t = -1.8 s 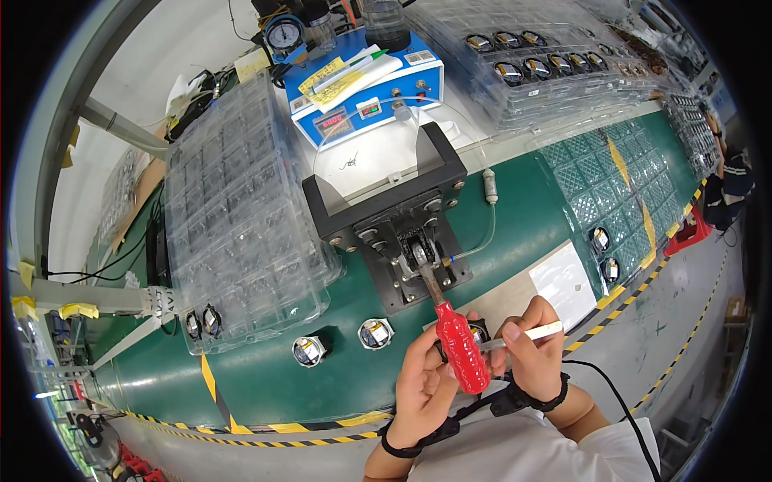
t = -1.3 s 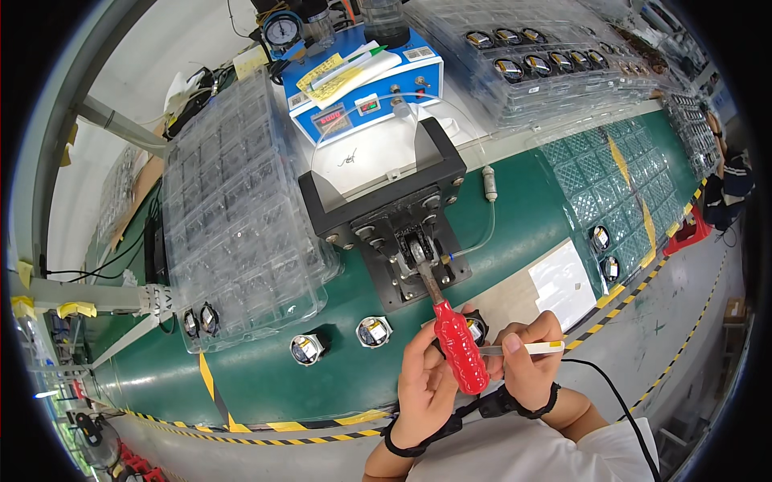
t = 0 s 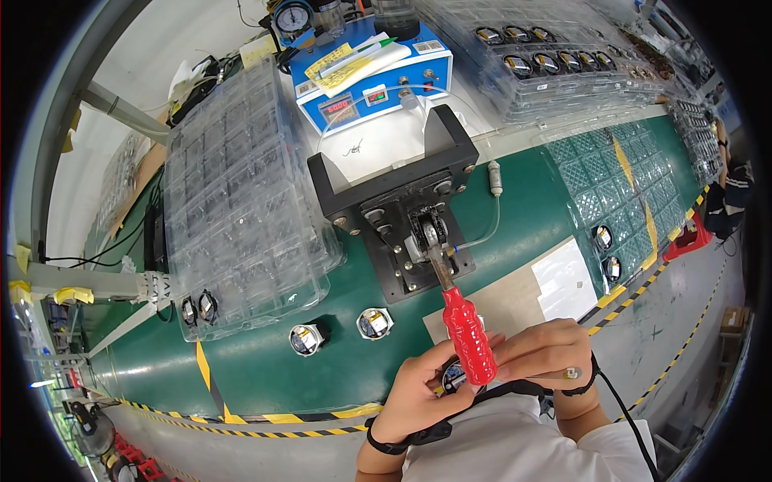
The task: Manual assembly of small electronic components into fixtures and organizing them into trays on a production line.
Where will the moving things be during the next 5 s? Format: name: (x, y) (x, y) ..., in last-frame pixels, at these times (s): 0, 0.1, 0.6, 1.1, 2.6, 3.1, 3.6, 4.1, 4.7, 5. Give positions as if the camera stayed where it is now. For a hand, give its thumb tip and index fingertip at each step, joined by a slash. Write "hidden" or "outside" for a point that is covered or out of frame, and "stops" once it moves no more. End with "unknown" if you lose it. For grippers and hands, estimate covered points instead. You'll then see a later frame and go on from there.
metal tweezers: (538, 375) (538, 374) (537, 318) (531, 305) (521, 359) (525, 338) (524, 350) (524, 338) (526, 332) (529, 338)
open-backed watch case: (455, 376) (455, 376) (424, 344) hidden hidden hidden hidden hidden hidden hidden
open-backed watch case: (375, 323) (375, 323) (375, 323) (375, 323) (437, 351) (444, 354) (441, 343) (448, 346) (479, 357) (480, 357)
left hand: (480, 383)/(486, 335) (481, 383)/(487, 335) (450, 353)/(434, 321) (472, 347)/(461, 313) (447, 357)/(425, 321) (447, 361)/(437, 325) (446, 355)/(431, 314) (445, 356)/(439, 315) (457, 360)/(448, 321) (459, 360)/(448, 322)
right hand: (509, 377)/(499, 371) (509, 374)/(502, 371) (513, 333)/(515, 316) (519, 312)/(524, 293) (487, 365)/(504, 349) (505, 340)/(520, 332) (498, 351)/(515, 340) (498, 340)/(514, 331) (496, 339)/(518, 331) (497, 342)/(519, 334)

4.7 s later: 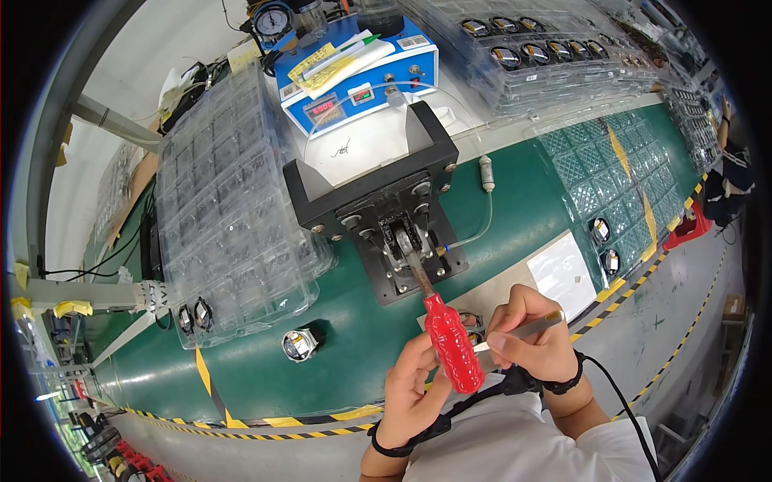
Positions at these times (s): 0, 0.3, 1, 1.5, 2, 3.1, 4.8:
metal tweezers: (521, 331) (524, 338) (536, 340) (542, 360) (542, 361) (541, 361) (479, 389)
open-backed watch case: (473, 359) (473, 360) (470, 359) (471, 385) (474, 388) (476, 385) (382, 315)
left hand: (452, 361)/(441, 322) (453, 361)/(442, 323) (448, 355)/(448, 326) (469, 377)/(460, 334) (472, 395)/(472, 351) (466, 392)/(476, 345) (397, 328)/(370, 293)
right hand: (491, 340)/(513, 331) (491, 343)/(514, 334) (515, 343)/(538, 327) (508, 379)/(513, 364) (509, 377)/(514, 364) (505, 372)/(510, 362) (441, 376)/(451, 319)

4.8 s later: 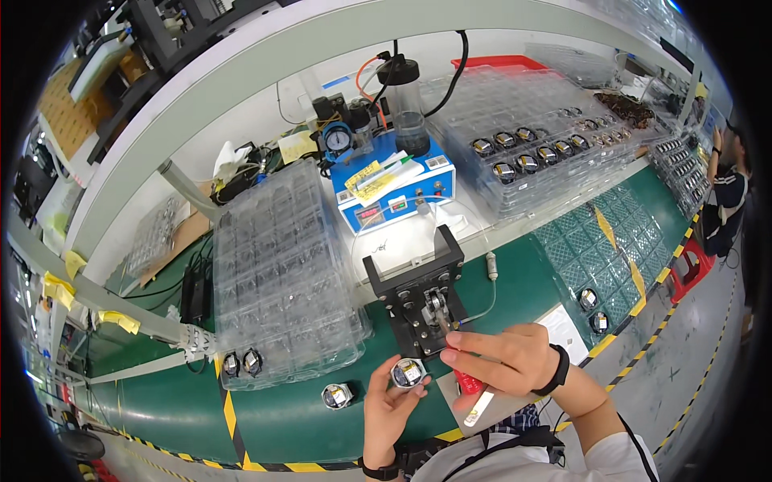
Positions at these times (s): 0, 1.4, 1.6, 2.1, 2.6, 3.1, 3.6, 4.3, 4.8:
metal tweezers: (481, 404) (472, 313) (497, 412) hidden hidden hidden hidden hidden hidden
open-backed watch case: hidden (433, 363) (365, 403) (271, 355) (277, 349) (275, 443) (652, 357) hidden hidden
red-handled press lever: (464, 374) (437, 282) (466, 352) (466, 368) stops
clear plastic tray with a few watch cases: (282, 277) (282, 277) (282, 277) (282, 277) (281, 270) (315, 325) (648, 281) (528, 119) (531, 120)
left hand: (419, 384)/(399, 357) (449, 363)/(426, 343) (386, 401)/(363, 380) (289, 369)/(255, 347) (291, 373)/(265, 326) (321, 472)/(250, 407) (636, 375)/(668, 304) (553, 175)/(522, 138) (561, 177)/(528, 135)
right hand: (454, 397)/(460, 356) (424, 268)/(436, 265) (452, 382)/(464, 377) (470, 381)/(460, 358) (543, 395)/(538, 377) (541, 407)/(537, 394) (522, 427)/(521, 411) (566, 383)/(555, 368) (553, 394)/(546, 374)

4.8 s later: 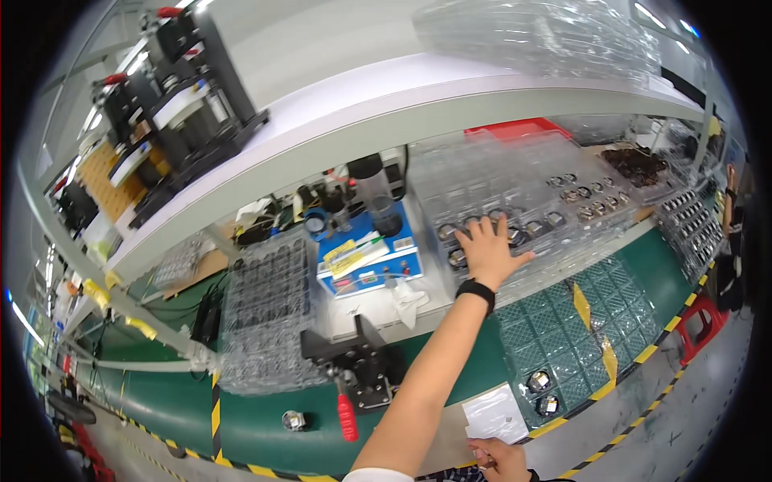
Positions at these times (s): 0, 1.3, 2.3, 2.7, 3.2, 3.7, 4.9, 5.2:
clear plastic tray, nearly empty: (270, 313) (248, 337) (269, 418) (263, 450) (250, 440) (200, 440) (191, 419) (190, 415)
left hand: (535, 257)/(505, 214) (257, 423)/(242, 400) (201, 463)/(205, 453) outside outside outside (245, 476)/(222, 473) (250, 472)/(222, 460)
right hand: (481, 464)/(475, 445) (330, 460)/(321, 427) (311, 470)/(298, 447) (294, 463)/(287, 457) (303, 463)/(288, 452) (309, 461)/(296, 456) (331, 459)/(318, 457) (333, 459)/(321, 458)

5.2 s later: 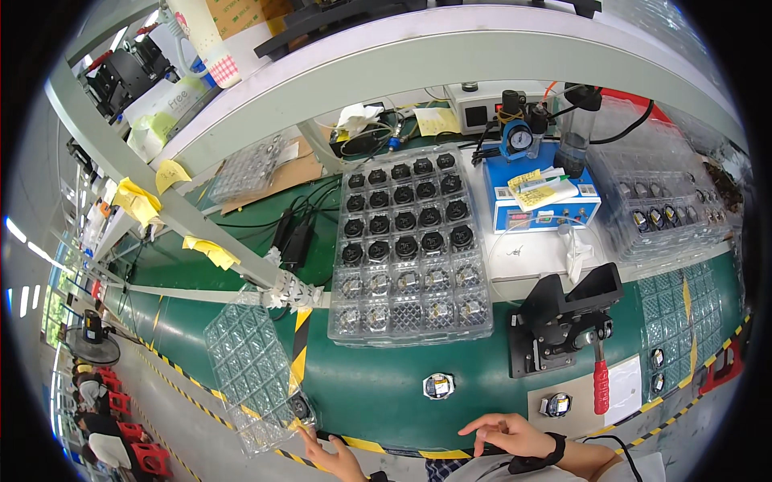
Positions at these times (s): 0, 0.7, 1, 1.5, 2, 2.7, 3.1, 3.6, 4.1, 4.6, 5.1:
clear tray of black watch cases: (408, 242) (408, 242) (408, 242) (424, 246) (424, 244) (426, 249) (416, 253) (405, 247) (397, 238) (374, 207) hidden
left hand: (330, 442)/(298, 430) (373, 352)/(352, 326) (400, 348)/(395, 327) (418, 339)/(407, 330) (386, 326)/(376, 313) (392, 349)/(384, 337) (378, 355)/(377, 340) (341, 335)/(343, 325) (303, 319)/(303, 310) (277, 262)/(273, 248) (315, 192)/(305, 189)
right hand: (480, 433)/(462, 432) (499, 441)/(481, 438) (502, 443)/(485, 438) (508, 454)/(490, 447) (517, 456)/(503, 449) (516, 454)/(500, 448) (513, 455)/(497, 449) (516, 453)/(500, 447) (515, 462)/(500, 451) (527, 476)/(513, 468) (533, 481)/(520, 480)

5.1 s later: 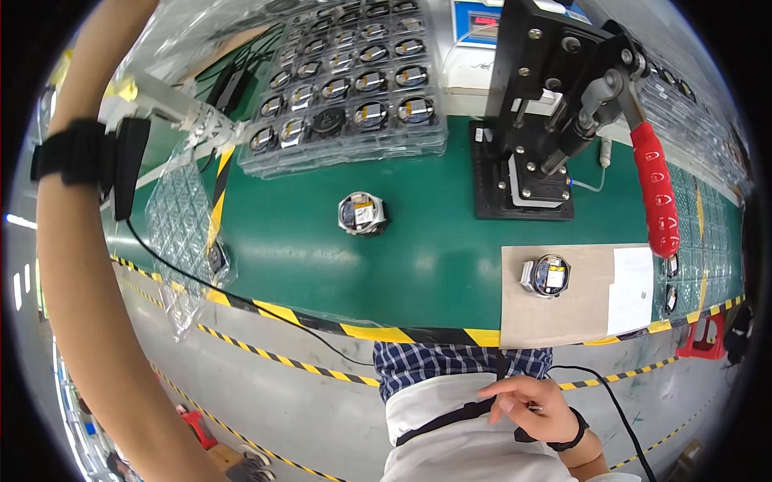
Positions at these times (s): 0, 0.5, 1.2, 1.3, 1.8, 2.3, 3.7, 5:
clear tray of black watch cases: hidden hidden (305, 68) (305, 67) (312, 63) (310, 56) (356, 95) (320, 85)
left hand: outside outside (276, 169)/(275, 158) (288, 173)/(282, 161) (351, 188)/(333, 162) (249, 173)/(247, 145) (268, 112)/(265, 110) (243, 97)/(246, 101)
right hand: (504, 402)/(485, 395) (502, 412)/(484, 403) (491, 387)/(467, 374) (490, 377)/(467, 362) (473, 303)/(446, 264) (429, 186)/(417, 152) (429, 30)/(451, 33) (364, 9)/(380, 12)

